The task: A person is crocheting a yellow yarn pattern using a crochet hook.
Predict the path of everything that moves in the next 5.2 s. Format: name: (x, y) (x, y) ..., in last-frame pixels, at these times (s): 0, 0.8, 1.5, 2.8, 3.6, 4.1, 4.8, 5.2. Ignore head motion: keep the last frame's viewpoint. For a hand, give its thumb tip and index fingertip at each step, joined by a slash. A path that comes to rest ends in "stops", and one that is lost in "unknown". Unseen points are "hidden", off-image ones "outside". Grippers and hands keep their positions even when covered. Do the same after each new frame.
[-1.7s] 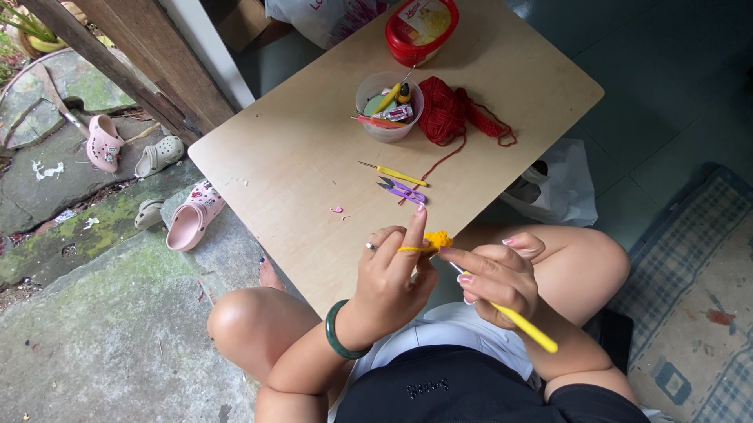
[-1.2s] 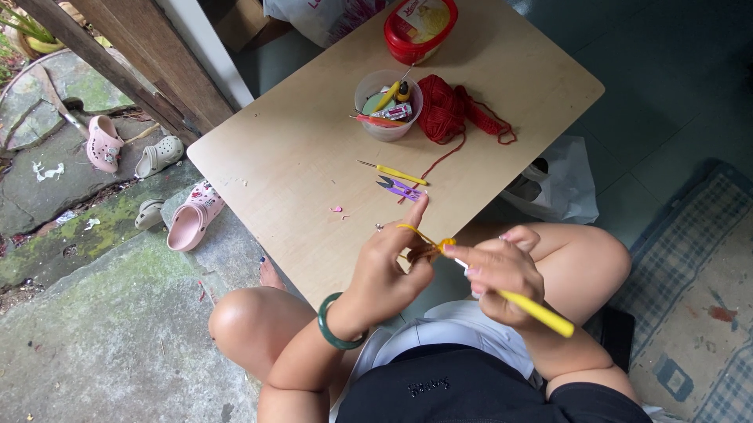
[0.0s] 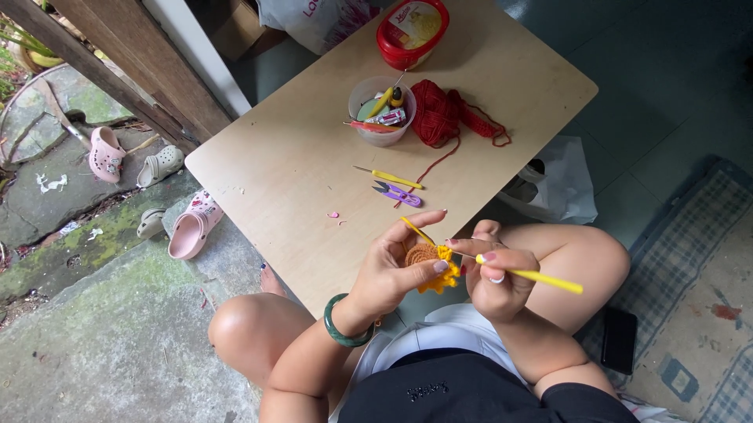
yellow-handled crochet hook: (515, 270) (508, 261) (487, 283) (521, 264) (509, 242) (493, 278) (496, 265) (506, 265)
left hand: (446, 268)/(437, 210) (439, 268)/(428, 210) (440, 264)/(421, 204) (434, 276)/(416, 206) (436, 271)/(420, 208) (444, 277)/(423, 210) (437, 272)/(416, 208) (431, 272)/(412, 211)
right hand: (498, 270)/(489, 264) (494, 266)/(483, 269) (464, 275)/(453, 280) (503, 270)/(496, 273) (512, 249)/(500, 249) (468, 280)/(458, 284) (485, 271)/(476, 273) (490, 270)/(483, 270)

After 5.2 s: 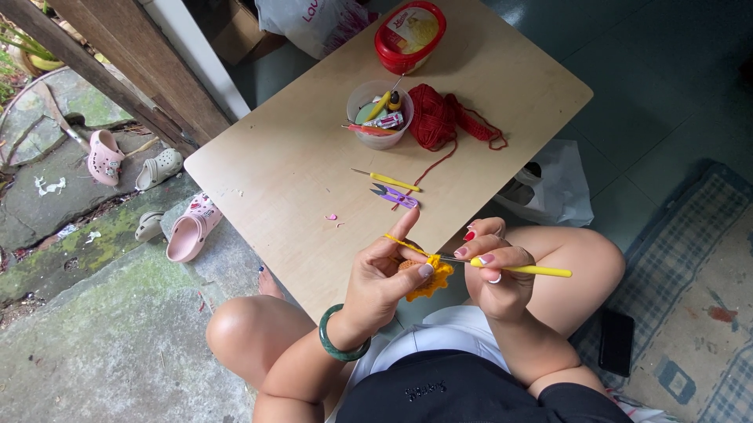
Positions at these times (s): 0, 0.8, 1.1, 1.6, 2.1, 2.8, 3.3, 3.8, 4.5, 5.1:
yellow-handled crochet hook: (504, 267) (511, 269) (510, 258) (528, 260) (504, 266) (507, 262) (510, 265) (509, 262) (504, 248) (474, 237)
yellow and brown crocheted sunflower: (425, 276) (417, 281) (418, 276) (419, 263) (420, 257) (421, 263) (423, 266) (424, 267) (425, 271) (434, 267)
left hand: (430, 274)/(411, 213) (421, 279)/(412, 218) (423, 274)/(415, 216) (427, 261)/(416, 212) (422, 248)/(425, 221) (424, 251)/(428, 233) (424, 253)/(429, 237) (427, 255)/(431, 242) stops
right hand: (489, 272)/(481, 272) (490, 273)/(483, 276) (500, 265)/(491, 263) (520, 264)/(505, 260) (491, 268)/(471, 258) (491, 264)/(471, 254) (495, 268)/(474, 259) (497, 264)/(473, 258) (498, 249)/(477, 250) (474, 239)/(467, 236)

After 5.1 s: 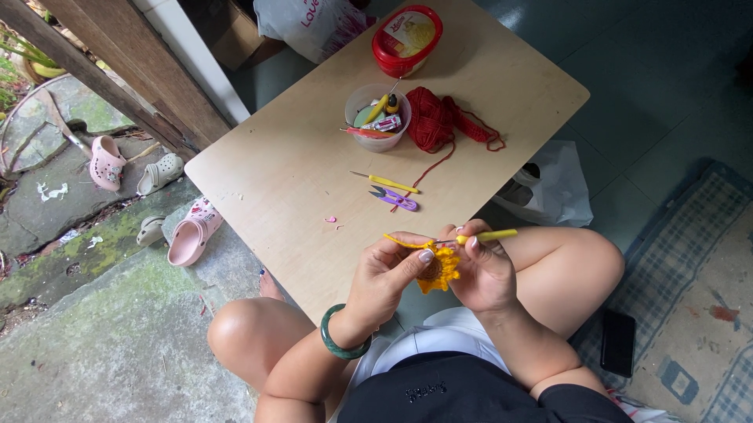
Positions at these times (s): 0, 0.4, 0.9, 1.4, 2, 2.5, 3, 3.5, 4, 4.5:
yellow-handled crochet hook: (473, 239) (486, 271) (476, 247) (476, 266) (474, 244) (465, 243) (467, 239) (473, 240) (476, 246) (479, 252)
left hand: (431, 256)/(434, 242) (427, 258)/(429, 250) (413, 240)/(425, 252) (411, 242)/(421, 255) (421, 245)/(430, 250) (420, 245)/(425, 256) (425, 248)/(431, 246) (416, 244)/(427, 243) (414, 242)/(422, 251) (418, 245)/(424, 253)
right hand: (472, 240)/(466, 237) (462, 269)/(458, 268) (471, 252)/(468, 254) (458, 266)/(454, 268) (472, 252)/(470, 251) (471, 247)/(466, 248) (474, 243)/(468, 241) (475, 246)/(471, 242) (471, 251)/(469, 251) (468, 255)/(465, 257)

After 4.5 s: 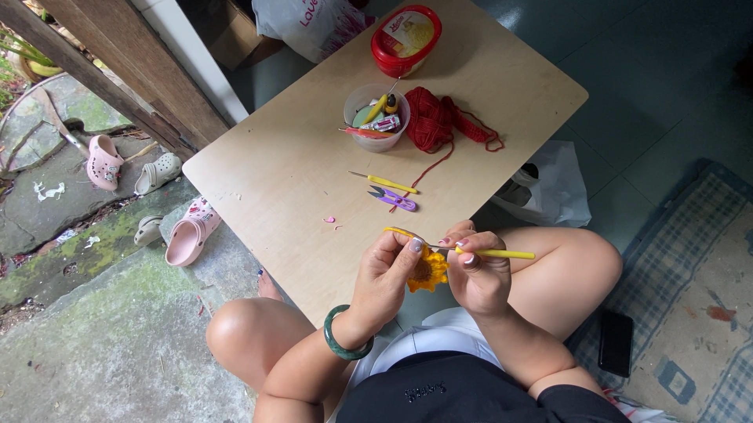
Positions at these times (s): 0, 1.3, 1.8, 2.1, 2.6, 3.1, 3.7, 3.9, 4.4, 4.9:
yellow-handled crochet hook: (478, 251) (466, 285) (484, 264) (488, 259) (479, 241) (472, 295) (487, 256) (475, 252) (486, 266) (477, 255)
yellow and brown crocheted sunflower: (425, 269) (434, 283) (422, 279) (416, 283) (413, 283) (436, 292) (402, 294) (411, 287) (411, 296) (415, 289)
left hand: (417, 244)/(423, 252) (441, 267)/(441, 239) (427, 267)/(412, 205) (424, 271)/(413, 208) (421, 272)/(422, 215) (437, 276)/(423, 215) (407, 277)/(419, 217) (413, 273)/(425, 222) (419, 280)/(426, 208) (417, 275)/(425, 211)
right hand: (467, 254)/(464, 256) (442, 274)/(441, 280) (469, 266)/(462, 268) (477, 266)/(469, 266) (481, 247)/(470, 247) (445, 289)/(444, 291) (480, 261)/(470, 261) (471, 258)/(457, 258) (472, 275)/(462, 273) (469, 263)/(455, 260)

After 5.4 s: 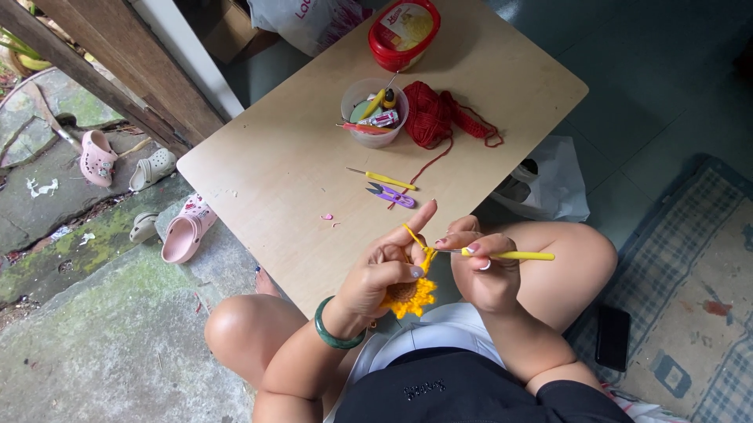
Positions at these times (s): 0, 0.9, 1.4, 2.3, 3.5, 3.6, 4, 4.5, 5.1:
yellow-handled crochet hook: (488, 254) (483, 266) (504, 239) (503, 287) (495, 275) (497, 274) (503, 263) (502, 249) (489, 276)
yellow and brown crocheted sunflower: (408, 294) (433, 285) (422, 280) (426, 272) (433, 283) (431, 283) (418, 286) stops
left hand: (415, 279)/(429, 205) (441, 274)/(448, 236) (433, 270)/(436, 254) (434, 267)/(432, 255) (436, 271)/(427, 216) (433, 270)/(423, 215) (425, 273)/(421, 218) (424, 268)/(433, 244) (429, 271)/(429, 260)
right hand: (477, 262)/(470, 261) (464, 268)/(456, 264) (495, 254)/(484, 255) (473, 288)/(466, 285) (475, 273)/(464, 271) (478, 273)/(466, 271) (484, 267)/(473, 268) (489, 256)/(476, 254) (464, 290)/(451, 275)

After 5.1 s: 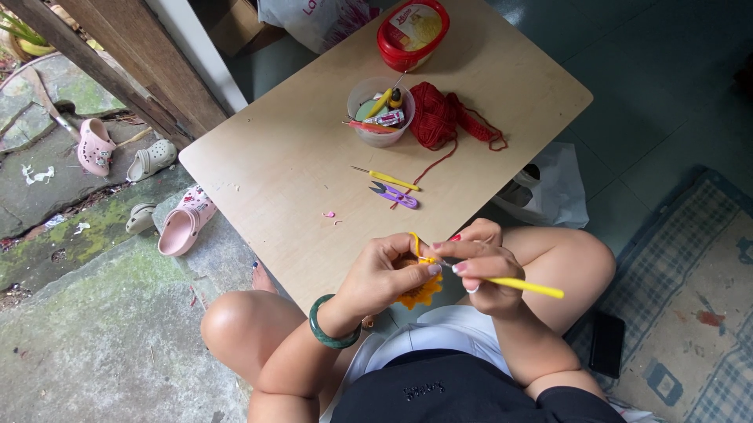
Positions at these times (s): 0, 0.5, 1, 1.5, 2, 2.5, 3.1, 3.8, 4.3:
yellow-handled crochet hook: (494, 278) (506, 272) (471, 287) (495, 269) (502, 269) (505, 263) (498, 262) (503, 270) (502, 262)
yellow and brown crocheted sunflower: (418, 284) (423, 274) (435, 270) (420, 273) (417, 278) (416, 280) (424, 281) (418, 296) (417, 301)
left hand: (434, 272)/(434, 261) (444, 269)/(444, 232) (444, 261)/(436, 219) (432, 264)/(422, 211) (428, 270)/(424, 217) (428, 270)/(429, 220) (440, 274)/(435, 215) (433, 285)/(443, 221) (425, 293)/(454, 233)
right hand: (470, 291)/(456, 276) (489, 281)/(472, 277) (445, 277)/(444, 277) (480, 272)/(469, 273) (487, 272)/(475, 273) (492, 268)/(479, 267) (485, 267)/(473, 264) (487, 278)/(477, 279) (484, 273)/(474, 274)

